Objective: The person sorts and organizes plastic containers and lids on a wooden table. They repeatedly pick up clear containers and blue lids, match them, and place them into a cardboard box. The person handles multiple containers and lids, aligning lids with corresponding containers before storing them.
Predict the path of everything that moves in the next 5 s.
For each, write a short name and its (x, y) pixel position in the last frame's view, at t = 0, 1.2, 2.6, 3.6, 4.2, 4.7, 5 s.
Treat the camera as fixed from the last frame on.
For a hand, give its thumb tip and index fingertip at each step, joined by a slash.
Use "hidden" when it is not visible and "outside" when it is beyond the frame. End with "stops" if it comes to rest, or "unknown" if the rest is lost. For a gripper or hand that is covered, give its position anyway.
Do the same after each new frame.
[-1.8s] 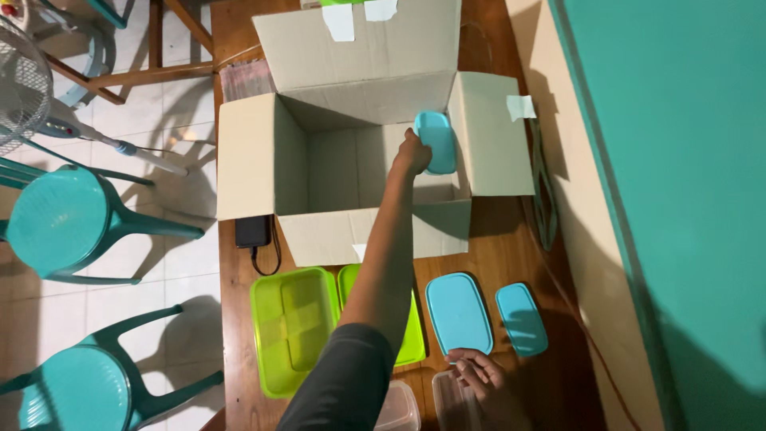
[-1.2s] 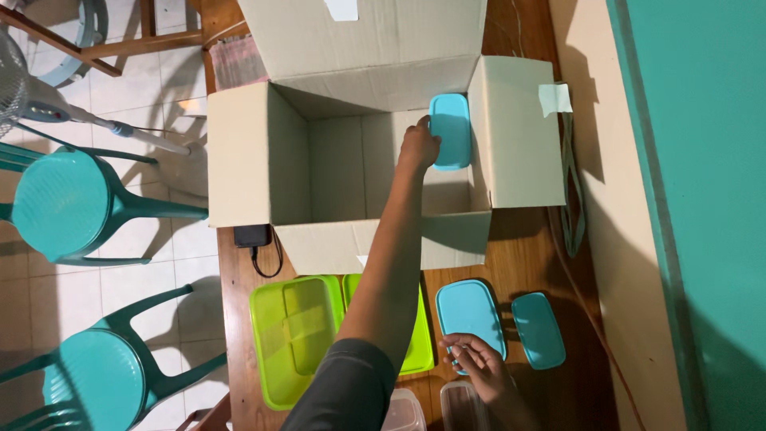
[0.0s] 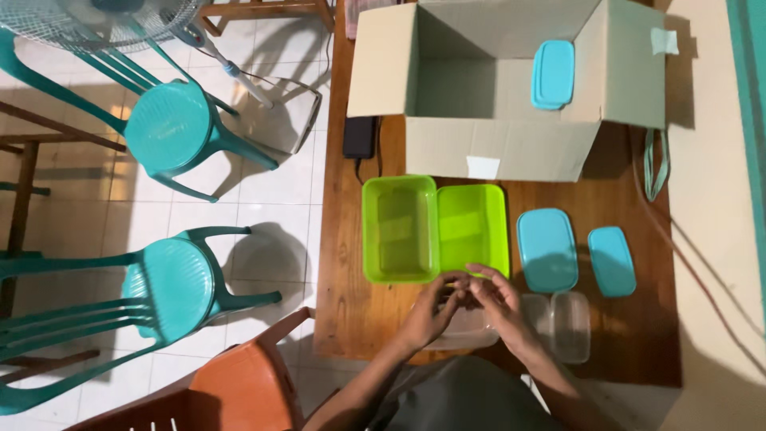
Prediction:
blue rectangular lid: hidden hidden (452, 275) (425, 284) (399, 279) (362, 288) (346, 293)
clear rectangular container: (571, 326) (571, 326) (571, 326) (545, 302) (558, 295) (449, 318) (405, 348)
left hand: (462, 295)/(465, 277) (391, 345)/(394, 325) (458, 304)/(450, 297) (428, 311)/(427, 298) (395, 314)/(380, 287) (350, 326)/(326, 293) (317, 316)/(313, 293)
right hand: (477, 286)/(468, 269) (547, 280)/(546, 271) (468, 298)/(460, 295) (554, 297)/(563, 286) (575, 290)/(580, 273) (484, 293)/(494, 262) (453, 308)/(460, 274)

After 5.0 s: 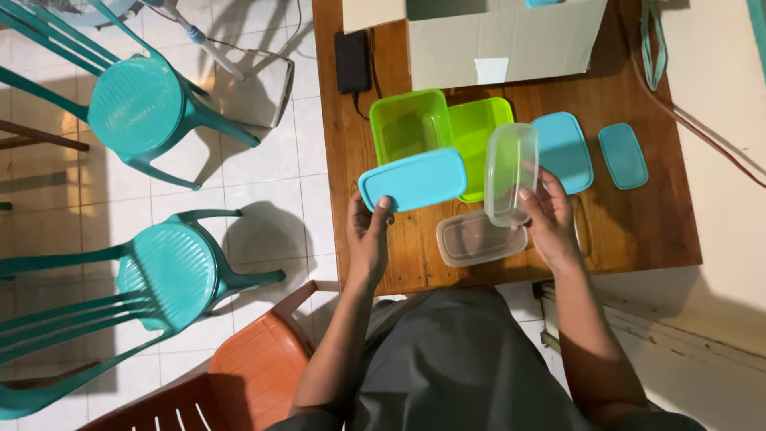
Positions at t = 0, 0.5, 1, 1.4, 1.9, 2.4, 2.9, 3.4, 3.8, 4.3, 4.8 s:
blue rectangular lid: (413, 180) (427, 203) (459, 172) (486, 173) (511, 180) (527, 185) (539, 184) (551, 193) (539, 199) (553, 183) (544, 183)
clear rectangular container: (511, 174) (527, 162) (545, 150) (574, 160) (583, 165) (552, 182) (558, 182) (569, 187) (558, 194) (572, 177) (549, 160)
left hand: (385, 197)/(377, 183) (407, 176)/(412, 162) (467, 135)/(473, 132) (455, 135)/(485, 131) (478, 142)/(503, 117) (521, 178)/(512, 131) (570, 196)/(533, 134) (599, 199)/(569, 155) (594, 206)/(567, 174) (578, 189)/(547, 145) (514, 119)/(515, 135)
right hand: (523, 192)/(527, 164) (536, 185)/(562, 143) (577, 155)/(547, 135) (619, 146)/(575, 141) (618, 178)/(587, 139) (555, 212)/(566, 161) (563, 225)/(571, 171) (569, 234)/(568, 190) (554, 244)/(552, 209) (565, 233)/(572, 157) (571, 192)/(557, 157)

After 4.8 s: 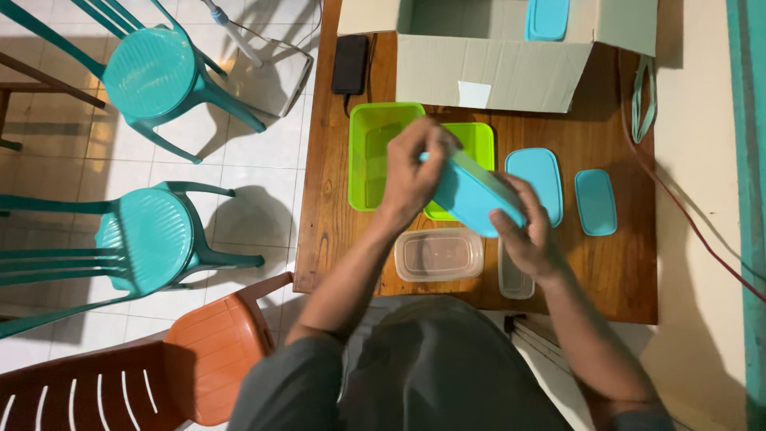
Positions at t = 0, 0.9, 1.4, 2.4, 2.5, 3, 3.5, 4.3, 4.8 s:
blue rectangular lid: (472, 198) (454, 201) (413, 210) (494, 160) (499, 164) (516, 191) (495, 193) (472, 167) (464, 180)
clear rectangular container: (481, 177) (449, 184) (412, 193) (493, 163) (499, 160) (513, 174) (496, 171) (472, 173) (461, 175)
left hand: (443, 128)/(450, 146) (432, 224)/(419, 187) (390, 223)/(376, 184) (485, 200)/(475, 154) (490, 200)/(478, 155) (473, 202)/(489, 155) (459, 199)/(465, 157) (446, 182)/(443, 163) (456, 180)/(452, 167)
right hand: (496, 211)/(495, 177) (462, 192)/(461, 158) (447, 212)/(445, 174) (510, 213)/(513, 181) (512, 208)/(518, 181) (559, 199)/(568, 181) (551, 191)/(550, 161) (528, 172)/(510, 147) (501, 198)/(493, 179)

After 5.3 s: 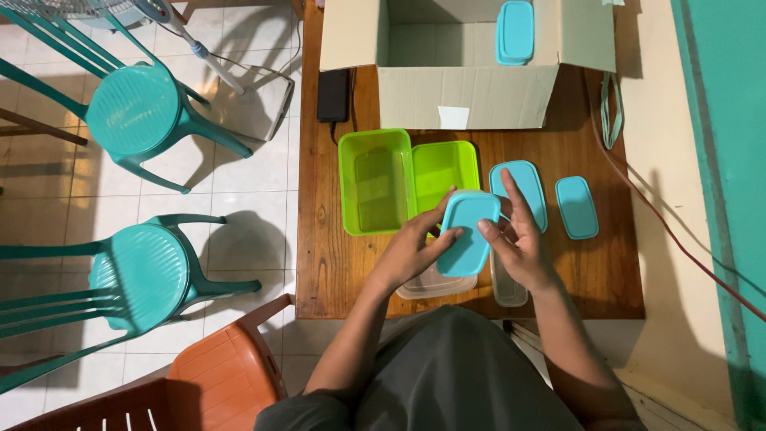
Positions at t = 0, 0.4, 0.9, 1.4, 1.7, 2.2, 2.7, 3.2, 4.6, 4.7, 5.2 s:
blue rectangular lid: (468, 232) (472, 205) (467, 212) (467, 228) (457, 233) (460, 237) (430, 213) (413, 213) (400, 212) (399, 215) (393, 217)
clear rectangular container: (468, 232) (472, 209) (464, 199) (468, 206) (458, 226) (460, 237) (430, 216) (413, 215) (400, 214) (398, 218) (393, 212)
left hand: (459, 235)/(453, 192) (440, 223)/(431, 192) (431, 224)/(426, 190) (431, 222)/(428, 191) (418, 214)/(430, 204) (423, 217)/(431, 216) (435, 223)/(421, 210) (412, 217)/(408, 199) (369, 221)/(369, 193) (367, 219)/(366, 193) (397, 220)/(394, 203)
right hand: (485, 225)/(502, 178) (499, 209)/(524, 179) (512, 216)/(505, 185) (512, 228)/(498, 204) (504, 227)/(470, 214) (515, 223)/(483, 210) (485, 228)/(467, 207) (431, 267)/(442, 214) (442, 220)/(451, 191) (430, 219)/(441, 195) (417, 224)/(428, 202)

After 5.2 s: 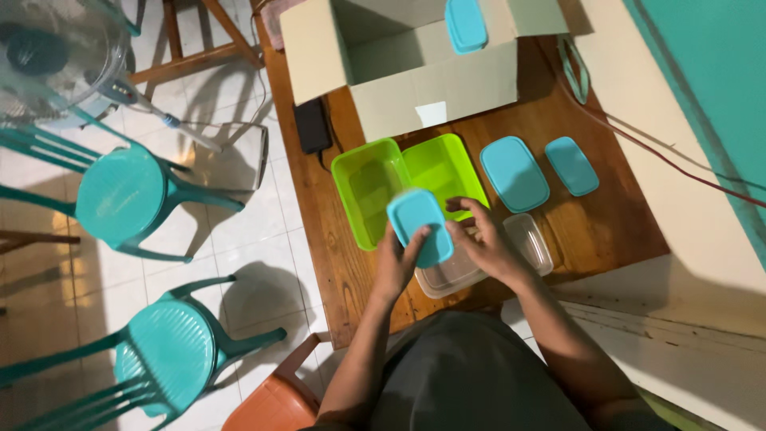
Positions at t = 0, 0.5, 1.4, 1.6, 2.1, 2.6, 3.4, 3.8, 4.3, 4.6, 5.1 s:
blue rectangular lid: (420, 227) (464, 209) (435, 221) (434, 212) (424, 200) (447, 198) (492, 187) (492, 186) (522, 153) (538, 137) (486, 164)
clear rectangular container: (419, 223) (464, 211) (435, 214) (434, 214) (425, 202) (448, 200) (491, 190) (491, 189) (480, 187) (473, 185) (432, 197)
left hand: (426, 229)/(416, 214) (439, 224)/(427, 201) (427, 221)/(407, 203) (435, 221)/(410, 198) (437, 217)/(419, 199) (426, 205)/(452, 198) (457, 194)/(492, 192) (460, 192)/(494, 201) (454, 189)/(470, 177) (466, 205)/(464, 179) (419, 215)/(422, 191)
right hand: (446, 227)/(448, 204) (500, 195)/(490, 178) (468, 224)/(466, 200) (469, 225)/(467, 206) (463, 242)/(461, 227) (487, 234)/(489, 214) (504, 236)/(498, 215) (514, 234)/(505, 217) (558, 180)/(557, 168) (577, 158)/(577, 149) (511, 184)/(517, 156)

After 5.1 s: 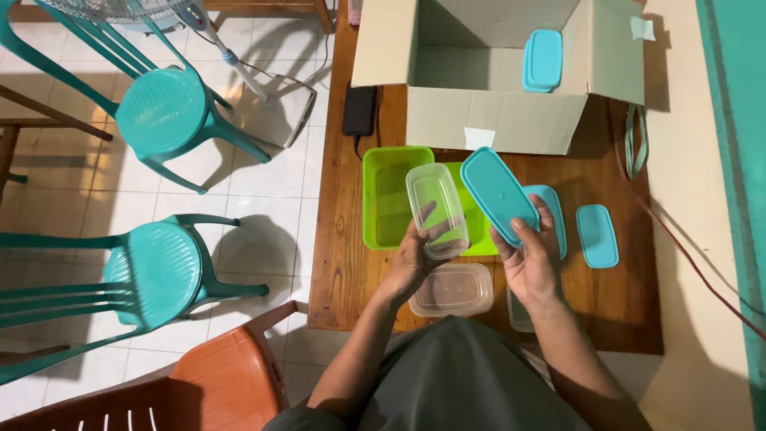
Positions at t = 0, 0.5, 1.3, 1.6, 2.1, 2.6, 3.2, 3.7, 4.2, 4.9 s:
blue rectangular lid: (499, 196) (458, 205) (455, 232) (470, 230) (515, 230) (535, 229) (540, 229) (546, 222) (526, 222) (524, 238)
clear rectangular container: (437, 211) (394, 222) (387, 257) (424, 259) (456, 248) (485, 256) (482, 247) (476, 244) (476, 241) (466, 238)
left hand: (417, 223)/(430, 202) (391, 250)/(387, 221) (375, 234)/(376, 225) (421, 221)/(419, 211) (444, 215)/(454, 199) (469, 229)/(465, 194) (447, 217)/(470, 203) (455, 212)/(469, 193) (482, 228)/(453, 196) (460, 221)/(456, 203)
right hand: (516, 224)/(532, 199) (471, 225)/(474, 212) (464, 255)/(473, 241) (486, 253)/(494, 234) (531, 253)/(533, 235) (552, 256)/(553, 237) (567, 255)/(525, 236) (551, 257)/(542, 214) (538, 247)/(547, 209) (536, 258)/(535, 222)

